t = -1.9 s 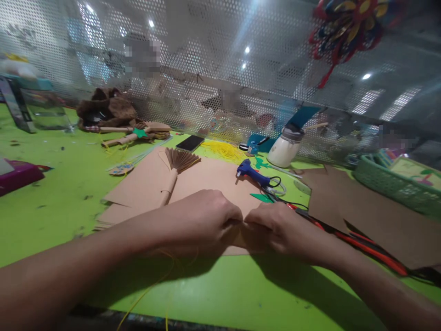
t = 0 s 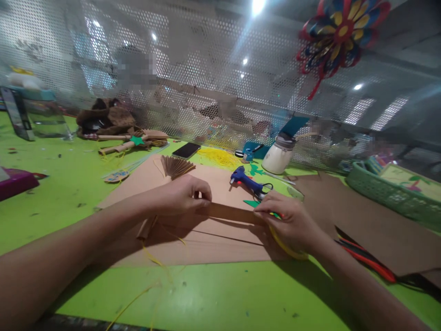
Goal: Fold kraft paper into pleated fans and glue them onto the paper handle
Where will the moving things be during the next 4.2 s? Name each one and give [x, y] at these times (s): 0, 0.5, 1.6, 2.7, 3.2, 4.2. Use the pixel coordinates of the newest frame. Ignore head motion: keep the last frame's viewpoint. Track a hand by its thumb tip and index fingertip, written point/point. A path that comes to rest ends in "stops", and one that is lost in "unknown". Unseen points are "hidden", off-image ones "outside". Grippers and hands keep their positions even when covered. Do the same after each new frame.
folded kraft paper strip: [234, 213] [232, 214] [231, 221] stops
left hand: [209, 202]/[209, 206] [212, 206]/[209, 212] [223, 225]/[220, 231] [222, 226]/[222, 230] [221, 229]/[228, 233] [222, 228]/[217, 238]
right hand: [259, 212]/[255, 215] [256, 227]/[254, 229] [238, 229]/[238, 237] [243, 227]/[241, 232] [244, 232]/[231, 235] [242, 232]/[243, 238]

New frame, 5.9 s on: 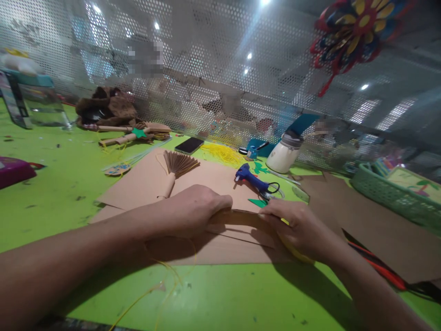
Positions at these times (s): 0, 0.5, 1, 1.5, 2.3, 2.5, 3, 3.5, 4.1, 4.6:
folded kraft paper strip: [242, 218] [244, 219] [243, 214] [246, 214] [242, 221] [239, 226] [242, 234] [235, 233] stops
left hand: [220, 221]/[217, 220] [218, 212]/[215, 218] [210, 209]/[210, 209] [214, 203]/[212, 206] [214, 203]/[214, 211] [226, 197]/[223, 201] [229, 222]/[227, 230] [232, 221]/[228, 229] [229, 222]/[225, 228] [225, 221]/[221, 227]
right hand: [265, 214]/[264, 224] [271, 216]/[269, 225] [275, 215]/[274, 224] [278, 213]/[280, 224] [277, 217]/[280, 228] [270, 220]/[274, 233] [262, 227]/[266, 239] [244, 224]/[240, 231] [245, 226]/[238, 231] [251, 228]/[246, 234]

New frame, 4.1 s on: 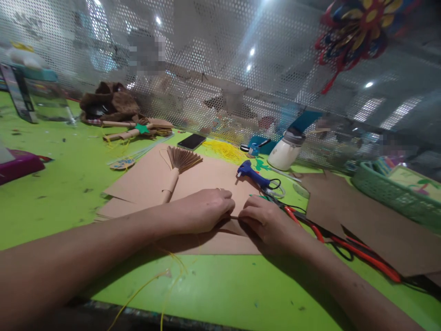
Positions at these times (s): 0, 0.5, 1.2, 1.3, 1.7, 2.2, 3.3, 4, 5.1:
folded kraft paper strip: [234, 225] [236, 224] [236, 224] [235, 225] [234, 223] [232, 219] [224, 221] [241, 221] [244, 222]
left hand: [231, 216]/[226, 221] [227, 214]/[223, 220] [209, 212]/[205, 213] [207, 213]/[202, 212] [203, 211]/[200, 213] [224, 189]/[224, 196] [232, 213]/[228, 226] [236, 217]/[234, 226] [230, 216]/[230, 227]
right hand: [246, 220]/[239, 225] [252, 222]/[247, 227] [266, 225]/[264, 230] [266, 225]/[263, 231] [268, 228]/[266, 235] [270, 227]/[261, 226] [259, 211]/[248, 207] [252, 214]/[247, 215] [256, 214]/[256, 228]

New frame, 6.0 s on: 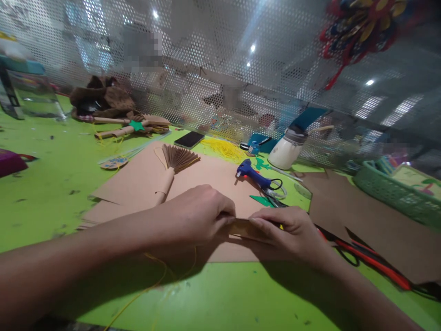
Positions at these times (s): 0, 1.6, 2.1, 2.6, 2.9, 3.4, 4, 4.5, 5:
folded kraft paper strip: [243, 228] [241, 230] [242, 227] [241, 237] [240, 236] [240, 228] [238, 225] [238, 214] [239, 202]
left hand: [232, 218]/[226, 234] [225, 220]/[219, 237] [231, 221]/[223, 234] [232, 227]/[225, 237] [224, 227]/[225, 237] [224, 221]/[222, 229] [215, 212]/[211, 220] [211, 200]/[207, 207] [200, 189]/[201, 194]
right hand: [255, 222]/[251, 234] [255, 227]/[260, 242] [255, 224]/[258, 235] [254, 236]/[258, 247] [260, 234]/[261, 247] [254, 229]/[256, 239] [258, 222]/[263, 237] [264, 212]/[276, 229] [274, 204]/[280, 219]

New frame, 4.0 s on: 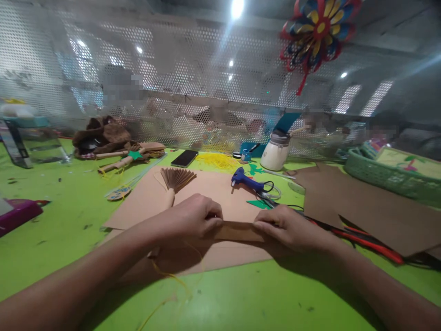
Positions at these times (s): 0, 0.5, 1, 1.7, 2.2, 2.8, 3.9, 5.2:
folded kraft paper strip: [238, 231] [237, 220] [237, 209] [235, 210] [239, 216] [237, 208] [237, 229] [233, 230]
left hand: [216, 222]/[214, 231] [212, 212]/[209, 219] [200, 204]/[202, 209] [211, 199]/[212, 207] [230, 212]/[231, 211] [244, 211]/[238, 224] [228, 220]/[225, 229] [224, 221]/[220, 228]
right hand: [256, 225]/[264, 239] [260, 215]/[274, 229] [268, 206]/[276, 219] [259, 211]/[258, 218] [256, 215]/[256, 221] [249, 228]/[244, 230] [248, 219]/[249, 229] [244, 226]/[248, 234]

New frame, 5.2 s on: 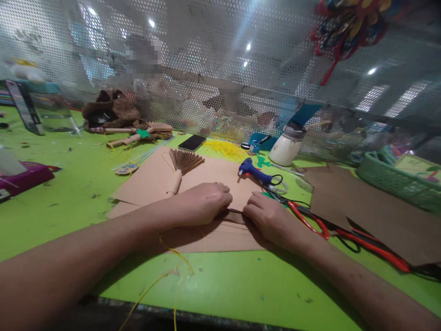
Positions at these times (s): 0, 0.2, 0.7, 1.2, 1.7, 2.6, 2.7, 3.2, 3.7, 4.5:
folded kraft paper strip: [236, 217] [236, 216] [236, 216] [237, 217] [235, 215] [235, 214] [235, 213] [235, 214] [236, 214] [230, 208]
left hand: [228, 207]/[222, 213] [224, 207]/[219, 212] [214, 210]/[210, 211] [215, 212]/[209, 211] [209, 210]/[208, 209] [212, 201]/[206, 205] [212, 200]/[207, 204] [209, 201]/[206, 207] [213, 212]/[209, 211] [233, 202]/[221, 215]
right hand: [247, 215]/[250, 222] [251, 216]/[253, 222] [263, 219]/[262, 225] [264, 221]/[265, 226] [263, 221]/[265, 227] [266, 223]/[266, 228] [265, 222]/[266, 228] [265, 222]/[267, 228] [268, 223]/[267, 228] [267, 203]/[253, 197]

